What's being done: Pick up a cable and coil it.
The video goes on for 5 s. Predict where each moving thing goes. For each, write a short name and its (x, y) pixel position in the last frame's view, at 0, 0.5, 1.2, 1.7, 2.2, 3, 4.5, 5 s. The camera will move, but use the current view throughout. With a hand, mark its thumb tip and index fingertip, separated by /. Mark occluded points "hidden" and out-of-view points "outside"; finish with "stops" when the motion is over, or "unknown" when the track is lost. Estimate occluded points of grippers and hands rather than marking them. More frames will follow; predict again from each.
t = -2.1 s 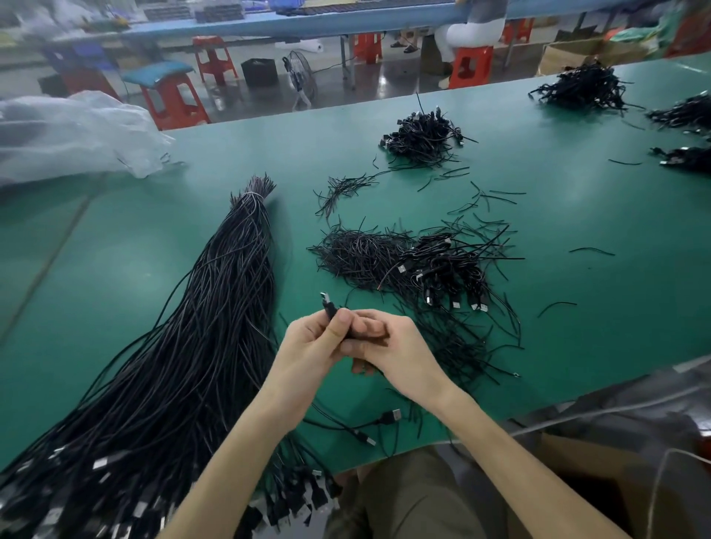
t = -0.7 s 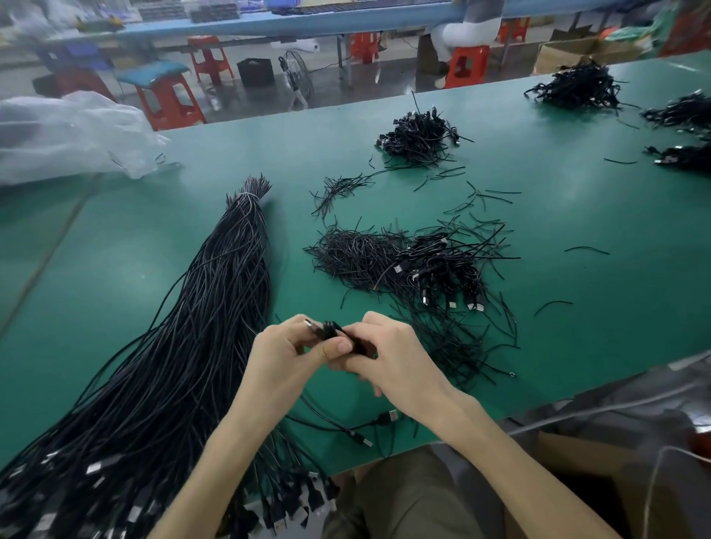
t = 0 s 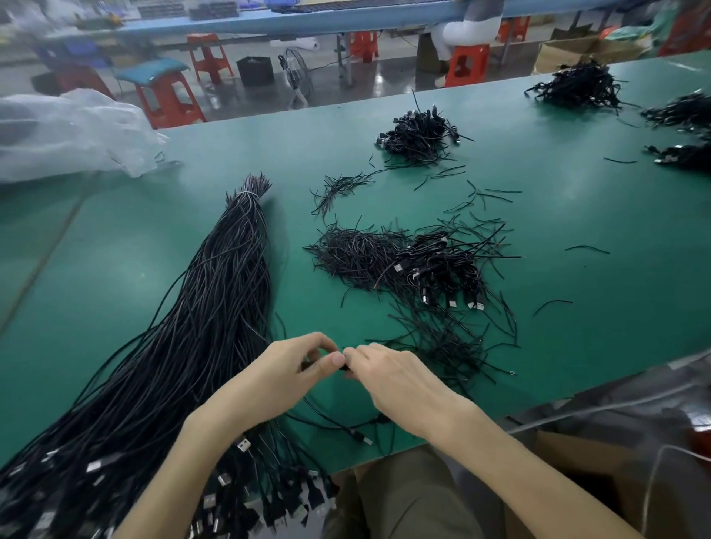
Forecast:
black USB cable: (342, 362) (345, 355) (306, 318) (317, 314) (332, 315) (355, 320) (350, 323) (355, 330)
black twist tie: hidden hidden hidden (396, 329) (387, 309) (353, 334) (351, 337) (363, 331)
left hand: (344, 354)/(338, 360) (341, 345)/(324, 376) (298, 322)/(303, 347) (309, 318)/(315, 343) (325, 317)/(334, 343) (346, 313)/(341, 349) (333, 315)/(336, 353) (365, 351)/(356, 316)
right hand: (362, 366)/(348, 365) (341, 360)/(345, 349) (394, 343)/(401, 323) (394, 326)/(394, 329) (385, 311)/(393, 304) (352, 333)/(375, 328) (353, 338)/(357, 336) (369, 326)/(378, 335)

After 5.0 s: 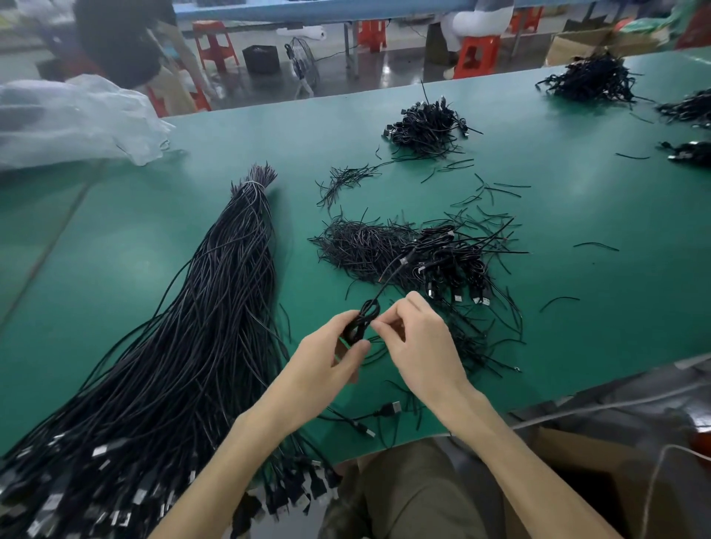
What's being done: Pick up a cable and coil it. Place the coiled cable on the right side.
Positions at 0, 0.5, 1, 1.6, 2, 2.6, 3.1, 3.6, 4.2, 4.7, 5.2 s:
black USB cable: (360, 322) (342, 325) (353, 319) (389, 291) (442, 263) hidden hidden hidden hidden hidden hidden
black USB cable: hidden hidden hidden hidden (284, 315) (310, 305) (337, 285) (307, 336) (362, 338) (347, 328) (333, 309)
black twist tie: (368, 323) (351, 327) (364, 315) (393, 287) hidden hidden hidden hidden hidden hidden hidden
left hand: (370, 344)/(361, 309) (352, 303)/(346, 331) (357, 332)/(369, 310) (333, 303)/(328, 343) (296, 357)/(290, 343) (338, 319)/(353, 325) (285, 284)/(302, 261) (273, 267)/(288, 284) (365, 352)/(381, 355) (348, 329)/(373, 325) (323, 274)/(354, 297)
right hand: (375, 319)/(383, 328) (358, 327)/(368, 331) (376, 314)/(383, 321) (397, 285)/(398, 289) (436, 274)/(476, 250) (333, 326)/(315, 327) (378, 320)/(371, 323) (350, 371)/(362, 380) (378, 321)/(383, 357) (354, 340)/(354, 349) (363, 336)/(371, 387)

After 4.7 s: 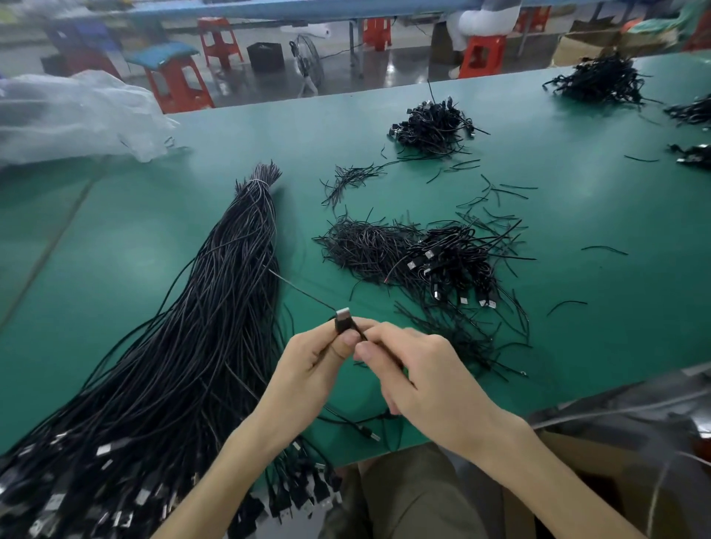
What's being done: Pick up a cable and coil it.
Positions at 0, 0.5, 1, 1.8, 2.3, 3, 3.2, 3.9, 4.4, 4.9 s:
black USB cable: (353, 330) (340, 311) (344, 312) (337, 314) (312, 304) (316, 313) (312, 309) (299, 305) (345, 311) (345, 321)
left hand: (354, 332)/(380, 328) (330, 275)/(361, 300) (344, 326)/(357, 310) (329, 298)/(366, 295) (285, 270)/(312, 269) (293, 277)/(313, 291) (290, 276)/(309, 288) (279, 267)/(289, 283) (347, 301)/(366, 322) (339, 296)/(337, 340)
right hand: (361, 343)/(361, 352) (370, 338)/(377, 390) (369, 307)/(372, 341) (349, 326)/(351, 363) (346, 329)/(356, 370) (340, 342)/(327, 289) (346, 335)/(338, 273) (353, 336)/(351, 359) (359, 297)/(360, 331) (351, 332)/(384, 362)

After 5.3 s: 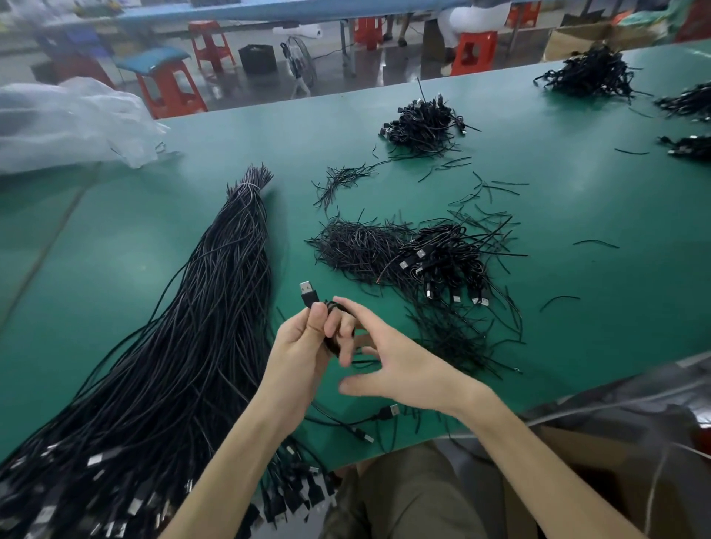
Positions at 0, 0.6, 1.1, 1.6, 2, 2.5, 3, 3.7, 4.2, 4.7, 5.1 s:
black USB cable: (330, 322) (342, 323) (340, 359) (345, 359) (358, 337) (307, 297) (306, 300) (355, 294) (354, 297) (361, 305) (363, 308)
black twist tie: hidden hidden hidden hidden hidden hidden (391, 342) (395, 316) (361, 312) (356, 322) (352, 323)
left hand: (322, 299)/(332, 334) (339, 332)/(350, 331) (354, 360)/(340, 381) (347, 362)/(325, 377) (348, 349)/(337, 355) (306, 304)/(311, 326) (307, 306)/(312, 329) (353, 298)/(352, 320) (351, 299)/(354, 322) (353, 299)/(346, 326) (357, 303)/(355, 330)
right hand: (337, 383)/(333, 304) (357, 337)/(334, 306) (384, 368)/(354, 363) (375, 359)/(360, 358) (371, 336)/(362, 324) (387, 349)/(390, 335) (393, 338)/(399, 341) (405, 324)/(407, 327) (364, 312)/(366, 315) (354, 324)/(367, 299) (348, 329)/(343, 306)

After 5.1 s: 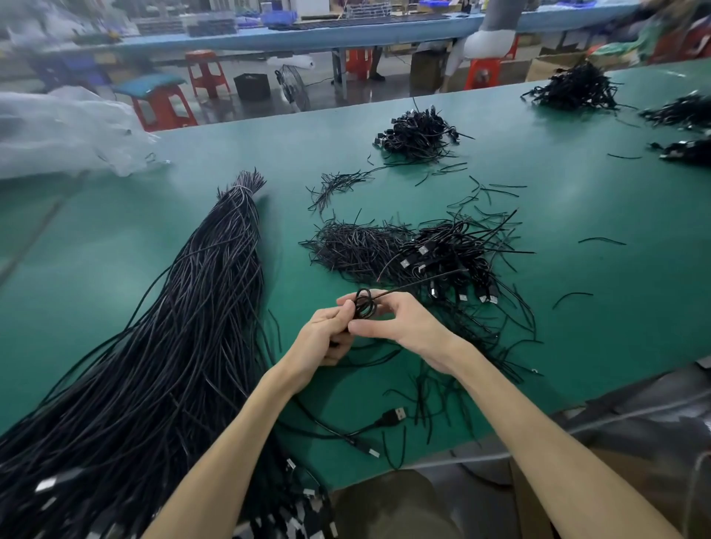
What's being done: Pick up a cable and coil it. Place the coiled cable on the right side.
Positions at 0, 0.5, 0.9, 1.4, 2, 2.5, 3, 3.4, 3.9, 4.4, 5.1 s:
black USB cable: (363, 304) (354, 305) (354, 304) (361, 305) (347, 305) (362, 290) (358, 307) (347, 343) (427, 265) (424, 264) hidden
black USB cable: hidden hidden hidden hidden hidden hidden hidden hidden hidden (288, 296) (352, 311)
black twist tie: (351, 321) (353, 318) (355, 316) (372, 304) (363, 319) (375, 293) (363, 322) hidden hidden hidden hidden
left hand: (356, 299)/(354, 329) (347, 297)/(341, 328) (349, 296)/(341, 330) (345, 301)/(356, 308) (364, 318)/(368, 313) (340, 265)/(364, 300) (362, 313)/(372, 312) (370, 308)/(355, 333) (249, 316)/(227, 309) (300, 315)/(289, 329) (304, 333)/(285, 360)
right hand: (347, 326)/(341, 303) (353, 324)/(359, 309) (358, 317)/(366, 318) (378, 304)/(387, 314) (365, 325)/(375, 330) (387, 290)/(392, 306) (360, 332)/(373, 341) (373, 333)/(376, 338) (444, 252)/(445, 256) (380, 320)/(370, 276) (413, 292)/(402, 307)

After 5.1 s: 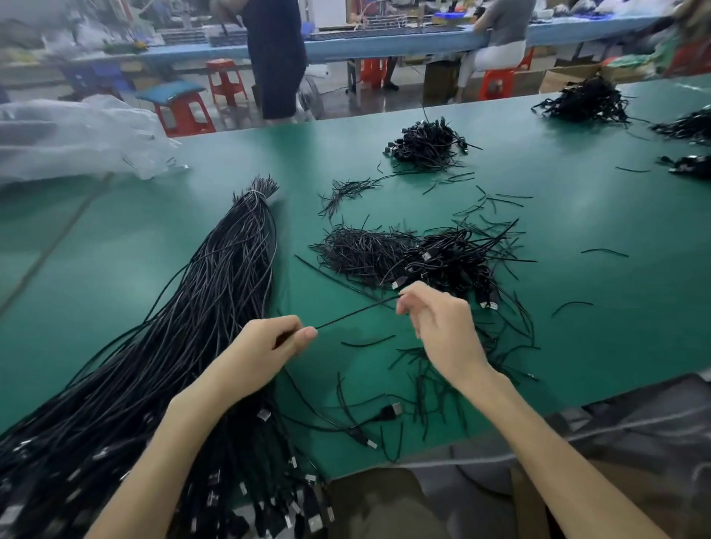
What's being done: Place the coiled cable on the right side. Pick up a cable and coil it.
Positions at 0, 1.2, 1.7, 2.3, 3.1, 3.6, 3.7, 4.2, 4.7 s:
black USB cable: (355, 311) (333, 330) (338, 316) (338, 316) (321, 315) (309, 315) (335, 331) (317, 313) (323, 305)
left hand: (310, 330)/(292, 355) (253, 273)/(272, 272) (240, 243)/(268, 256) (346, 307)/(366, 303) (336, 297)/(357, 321) (329, 288)/(327, 342) (361, 325)/(360, 373) (321, 291)/(351, 298) (319, 271)/(339, 303)
right hand: (414, 294)/(403, 309) (415, 366)/(410, 364) (434, 339)/(424, 358) (367, 316)/(366, 345) (346, 305)/(352, 337) (335, 327)/(359, 352) (344, 322)/(365, 347) (342, 318)/(331, 289) (346, 319)/(352, 283)

